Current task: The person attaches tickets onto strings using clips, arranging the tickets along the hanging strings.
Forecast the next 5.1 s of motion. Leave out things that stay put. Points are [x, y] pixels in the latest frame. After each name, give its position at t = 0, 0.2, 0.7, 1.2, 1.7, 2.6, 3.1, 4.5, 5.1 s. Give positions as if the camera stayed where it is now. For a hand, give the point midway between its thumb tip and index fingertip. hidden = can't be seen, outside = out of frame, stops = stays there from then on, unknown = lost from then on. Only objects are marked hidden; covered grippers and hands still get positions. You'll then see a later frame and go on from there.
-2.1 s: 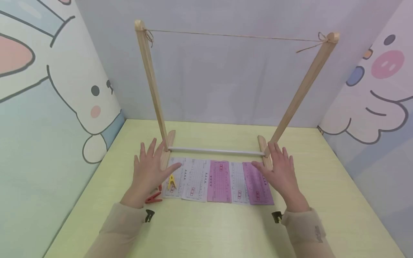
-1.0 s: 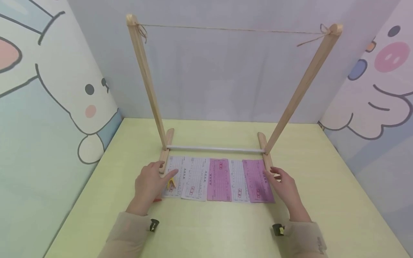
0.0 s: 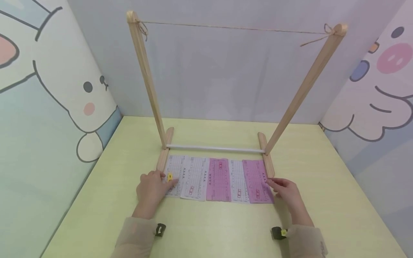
yellow clip: [170, 177] [170, 178] [170, 178] [166, 174] [167, 168] [169, 145] [173, 139] [208, 95] [250, 59]
pink ticket: [257, 181] [257, 181] [257, 182] [257, 181] [259, 181] [259, 176] [261, 163] [273, 131] [287, 104]
left hand: [169, 182] [170, 184] [169, 187] [163, 180] [164, 170] [166, 146] [172, 137] [211, 90] [257, 51]
right hand: [271, 183] [271, 183] [270, 186] [269, 188] [268, 189] [270, 178] [274, 169] [287, 141] [300, 115]

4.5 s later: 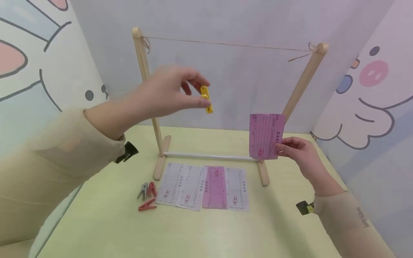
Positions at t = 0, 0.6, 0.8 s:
yellow clip: [206, 99] [242, 70] [251, 59]
pink ticket: [266, 136] [277, 111] [281, 104]
left hand: [209, 97] [249, 63] [257, 50]
right hand: [279, 146] [290, 121] [293, 114]

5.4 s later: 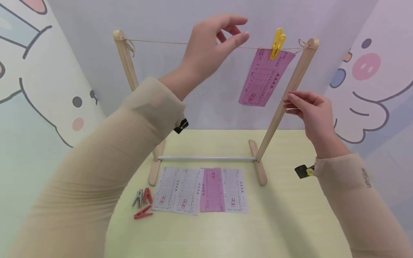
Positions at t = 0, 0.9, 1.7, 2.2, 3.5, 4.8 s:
left hand: [249, 25] [195, 67] [179, 116] [172, 134] [153, 175] [145, 205]
right hand: [293, 92] [280, 114] [268, 147] [261, 162] [251, 180] [244, 188]

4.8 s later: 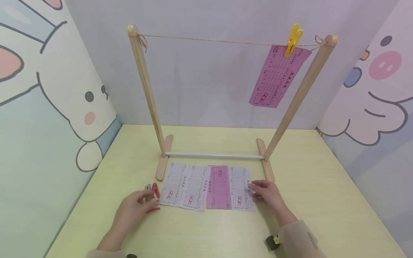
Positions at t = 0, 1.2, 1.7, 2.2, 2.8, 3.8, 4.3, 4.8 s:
red clip: [154, 206] [151, 208] [152, 207] [153, 202] [154, 194] [160, 175] [163, 156] [170, 143]
white ticket: [241, 188] [242, 189] [242, 189] [242, 189] [244, 185] [249, 170] [250, 157] [252, 145]
left hand: [154, 199] [154, 210] [155, 210] [156, 205] [157, 196] [162, 176] [163, 157] [171, 140]
right hand: [252, 186] [252, 188] [251, 189] [252, 188] [253, 190] [260, 175] [261, 165] [263, 153]

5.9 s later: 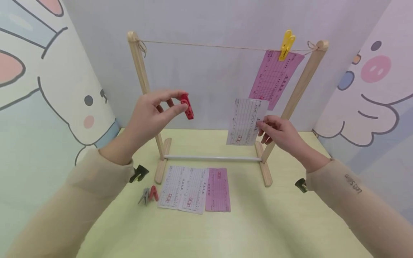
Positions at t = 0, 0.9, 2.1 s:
red clip: [187, 106] [211, 72] [245, 36]
white ticket: [247, 122] [239, 106] [242, 83]
left hand: [185, 100] [213, 62] [251, 20]
right hand: [259, 127] [253, 109] [254, 86]

